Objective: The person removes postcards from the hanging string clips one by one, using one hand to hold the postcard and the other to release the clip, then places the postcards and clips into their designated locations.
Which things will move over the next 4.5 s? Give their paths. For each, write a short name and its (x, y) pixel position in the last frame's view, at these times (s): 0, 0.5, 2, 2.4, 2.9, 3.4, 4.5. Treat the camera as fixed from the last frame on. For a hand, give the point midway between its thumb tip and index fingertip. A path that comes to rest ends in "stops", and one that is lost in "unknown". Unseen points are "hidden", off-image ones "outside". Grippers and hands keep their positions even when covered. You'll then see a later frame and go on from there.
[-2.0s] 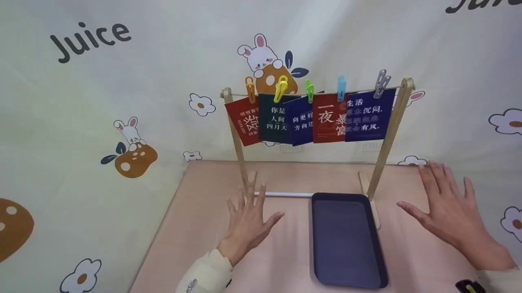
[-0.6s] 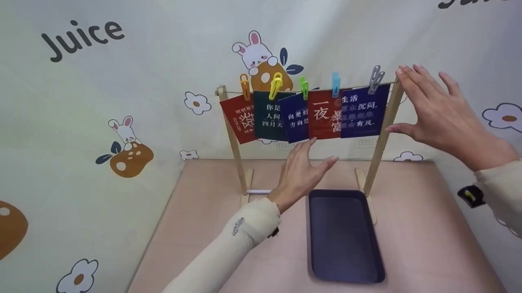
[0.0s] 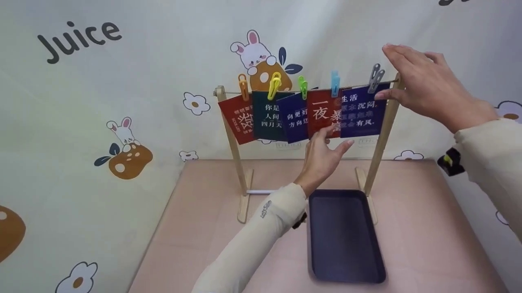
blue postcard with four text lines (生活…): (362, 110) (362, 110) (364, 118) (365, 121) (356, 135) (357, 145) (321, 171)
gray clothespin: (375, 78) (375, 78) (376, 85) (377, 78) (378, 72) (367, 78) (342, 125)
left hand: (340, 134) (341, 127) (344, 135) (345, 137) (337, 150) (335, 158) (303, 183)
right hand: (379, 73) (376, 64) (373, 71) (377, 66) (381, 59) (370, 66) (349, 122)

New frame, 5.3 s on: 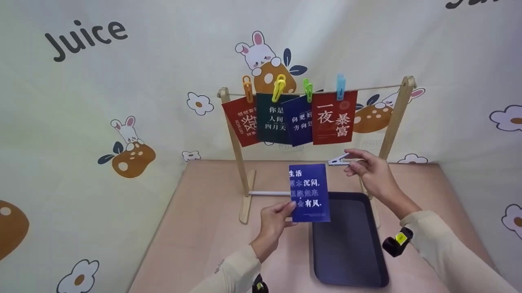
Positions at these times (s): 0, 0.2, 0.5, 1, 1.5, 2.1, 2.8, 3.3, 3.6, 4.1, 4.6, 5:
blue postcard with four text lines (生活…): (309, 193) (305, 198) (296, 205) (287, 218) (282, 233) (283, 241) (285, 241) stops
gray clothespin: (340, 160) (338, 169) (337, 175) (338, 190) (339, 205) (341, 214) stops
left hand: (292, 204) (288, 209) (281, 216) (272, 229) (267, 243) (267, 249) (268, 246) (267, 246) (267, 246) (271, 238) (287, 226) (295, 207)
right hand: (345, 159) (344, 168) (342, 176) (342, 190) (345, 207) (346, 215) (343, 214) (344, 216) (346, 217) (349, 218) (343, 203) (341, 185)

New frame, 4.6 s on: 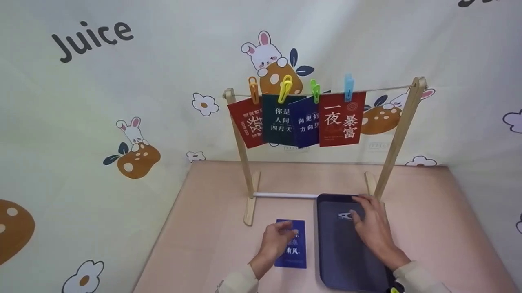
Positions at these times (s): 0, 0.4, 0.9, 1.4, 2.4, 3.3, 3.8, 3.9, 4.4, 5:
red postcard (一夜暴富): (341, 119) (341, 119) (341, 119) (341, 119) (341, 119) (342, 122) (343, 123) (343, 123) (345, 127) (343, 135)
left hand: (292, 229) (300, 210) (310, 184) (318, 163) (316, 143) (323, 143) (322, 144) (323, 145) (323, 148) (321, 157)
right hand: (349, 206) (348, 188) (349, 157) (346, 132) (347, 75) (335, 76) (338, 81) (338, 82) (340, 76) (346, 72)

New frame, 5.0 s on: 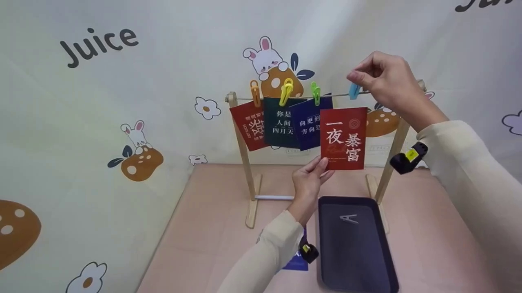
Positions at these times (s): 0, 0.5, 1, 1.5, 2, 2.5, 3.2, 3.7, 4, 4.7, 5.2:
red postcard (一夜暴富): (343, 138) (338, 150) (330, 160) (322, 173) (315, 186) (310, 200) (291, 213) (291, 224) (291, 233) (289, 243) (291, 243)
light blue clothespin: (355, 88) (344, 96) (343, 117) (345, 132) (341, 151) (338, 167) (341, 188) (343, 207) (344, 218) (348, 226) (348, 227)
left hand: (322, 159) (316, 168) (308, 179) (301, 192) (296, 204) (291, 216) (277, 228) (275, 239) (274, 246) (274, 257) (274, 256)
right hand: (346, 76) (343, 94) (345, 117) (346, 133) (343, 152) (339, 167) (342, 191) (344, 209) (347, 222) (352, 230) (353, 233)

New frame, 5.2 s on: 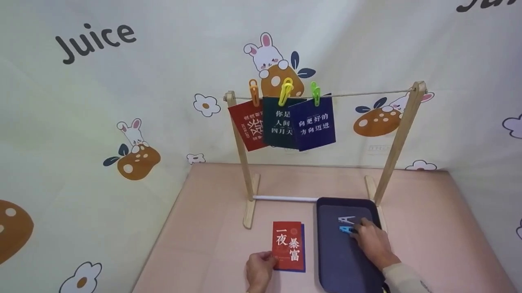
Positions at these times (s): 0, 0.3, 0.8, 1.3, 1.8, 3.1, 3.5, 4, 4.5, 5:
left hand: (271, 258) (271, 257) (270, 257) (270, 256) (269, 250) (285, 203) (283, 181) (293, 160) (297, 146) (298, 142)
right hand: (351, 235) (350, 233) (351, 232) (348, 232) (349, 230) (335, 166) (325, 145) (317, 105) (313, 87) (308, 88)

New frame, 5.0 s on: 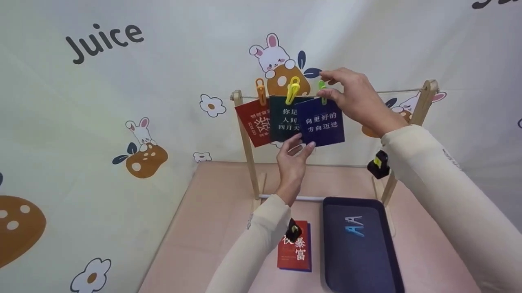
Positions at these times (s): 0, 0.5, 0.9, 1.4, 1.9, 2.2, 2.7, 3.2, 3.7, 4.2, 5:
blue postcard with two text lines (向更好的方向迈进): (321, 122) (320, 126) (320, 128) (320, 130) (319, 133) (319, 137) (321, 148) (321, 155) (313, 166) (310, 183) (297, 205)
green clothespin: (323, 92) (324, 94) (325, 95) (326, 97) (327, 91) (329, 86) (339, 90) (343, 97) (346, 115) (344, 145) (349, 183)
left hand: (305, 141) (307, 145) (305, 145) (305, 148) (305, 152) (305, 157) (306, 166) (306, 173) (298, 184) (295, 200) (283, 220)
right hand: (316, 87) (317, 86) (317, 87) (318, 90) (320, 82) (324, 77) (338, 82) (344, 93) (349, 113) (346, 145) (351, 184)

